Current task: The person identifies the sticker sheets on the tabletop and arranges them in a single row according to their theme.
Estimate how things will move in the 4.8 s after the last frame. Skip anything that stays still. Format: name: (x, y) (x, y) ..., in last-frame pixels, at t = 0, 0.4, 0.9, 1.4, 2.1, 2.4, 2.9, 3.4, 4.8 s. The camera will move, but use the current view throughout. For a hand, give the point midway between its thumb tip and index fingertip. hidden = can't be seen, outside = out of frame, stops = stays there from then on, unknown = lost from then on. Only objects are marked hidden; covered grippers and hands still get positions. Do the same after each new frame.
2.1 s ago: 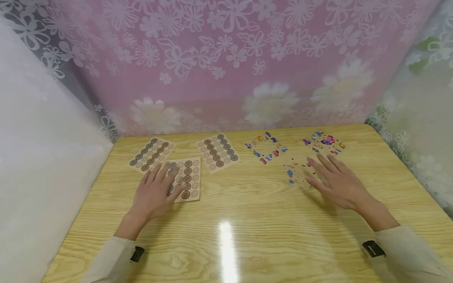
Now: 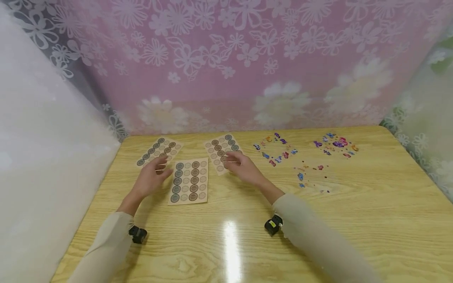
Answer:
tan sheet of round stickers: (190, 181) (190, 181) (190, 181) (190, 181) (190, 181) (190, 181) (190, 181) (190, 184) (149, 207)
left hand: (175, 162) (179, 162) (180, 163) (180, 169) (183, 165) (183, 165) (183, 165) (182, 162) (146, 181)
right hand: (230, 157) (216, 159) (213, 161) (212, 161) (211, 166) (211, 161) (211, 161) (209, 160) (174, 182)

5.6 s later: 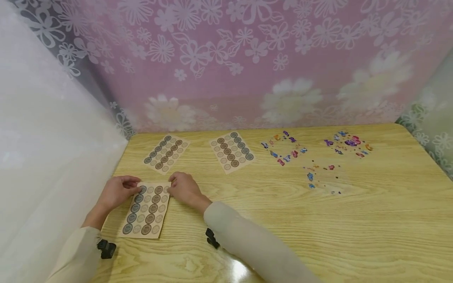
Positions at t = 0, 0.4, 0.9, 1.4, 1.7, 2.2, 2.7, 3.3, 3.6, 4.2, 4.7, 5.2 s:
left hand: (146, 185) (147, 186) (147, 186) (145, 181) (151, 170) (176, 154) (204, 150) (217, 145) stops
right hand: (173, 185) (174, 185) (175, 185) (178, 178) (190, 166) (217, 152) (240, 142) (243, 136) (241, 134) (238, 134) stops

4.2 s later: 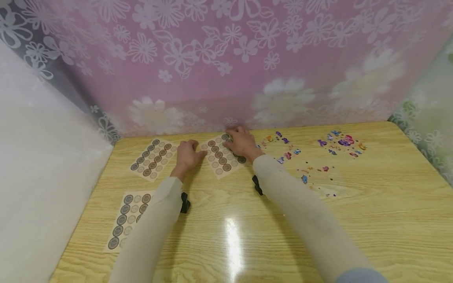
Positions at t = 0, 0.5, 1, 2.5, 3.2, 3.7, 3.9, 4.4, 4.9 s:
tan sheet of round stickers: (224, 155) (223, 155) (223, 155) (224, 159) (220, 168) (202, 189) (197, 196) (184, 210) (180, 216)
left hand: (207, 147) (208, 147) (207, 146) (210, 146) (208, 147) (193, 164) (187, 172) (178, 183) (175, 188)
right hand: (229, 136) (229, 137) (228, 136) (232, 137) (233, 142) (220, 161) (213, 169) (204, 183) (201, 189)

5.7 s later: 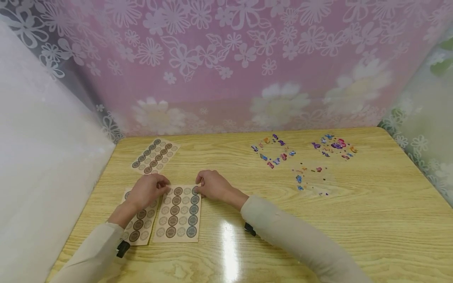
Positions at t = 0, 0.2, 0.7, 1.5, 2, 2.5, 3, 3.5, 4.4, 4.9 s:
left hand: (175, 187) (175, 187) (175, 186) (176, 187) (177, 186) (164, 171) (148, 155) (148, 148) (165, 142) (169, 144)
right hand: (201, 187) (201, 187) (201, 187) (202, 188) (202, 187) (199, 169) (198, 153) (194, 150) (190, 149) (189, 151)

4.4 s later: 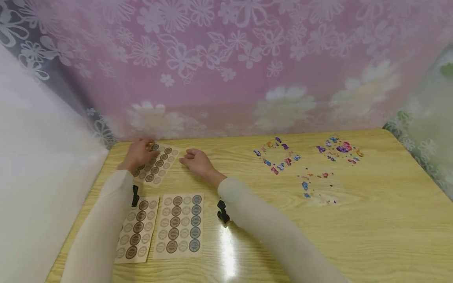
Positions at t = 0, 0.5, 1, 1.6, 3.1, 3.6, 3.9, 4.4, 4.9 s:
tan sheet of round stickers: (156, 164) (161, 168) (163, 169) (165, 170) (170, 161) (188, 165) (205, 181) (223, 205) (230, 219)
left hand: (162, 146) (166, 149) (165, 152) (161, 152) (162, 134) (177, 137) (192, 153) (212, 176) (220, 189)
right hand: (189, 154) (188, 156) (188, 153) (187, 154) (193, 139) (210, 138) (226, 152) (245, 175) (251, 191)

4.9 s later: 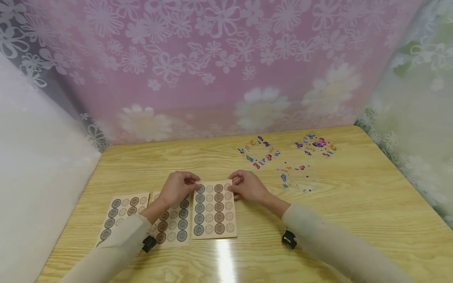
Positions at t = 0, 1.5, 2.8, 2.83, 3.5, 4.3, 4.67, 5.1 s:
left hand: (205, 183) (203, 188) (205, 184) (205, 183) (218, 165) (234, 159) (238, 157) (241, 150)
right hand: (233, 184) (230, 187) (232, 185) (233, 185) (254, 160) (274, 152) (274, 148) (266, 140)

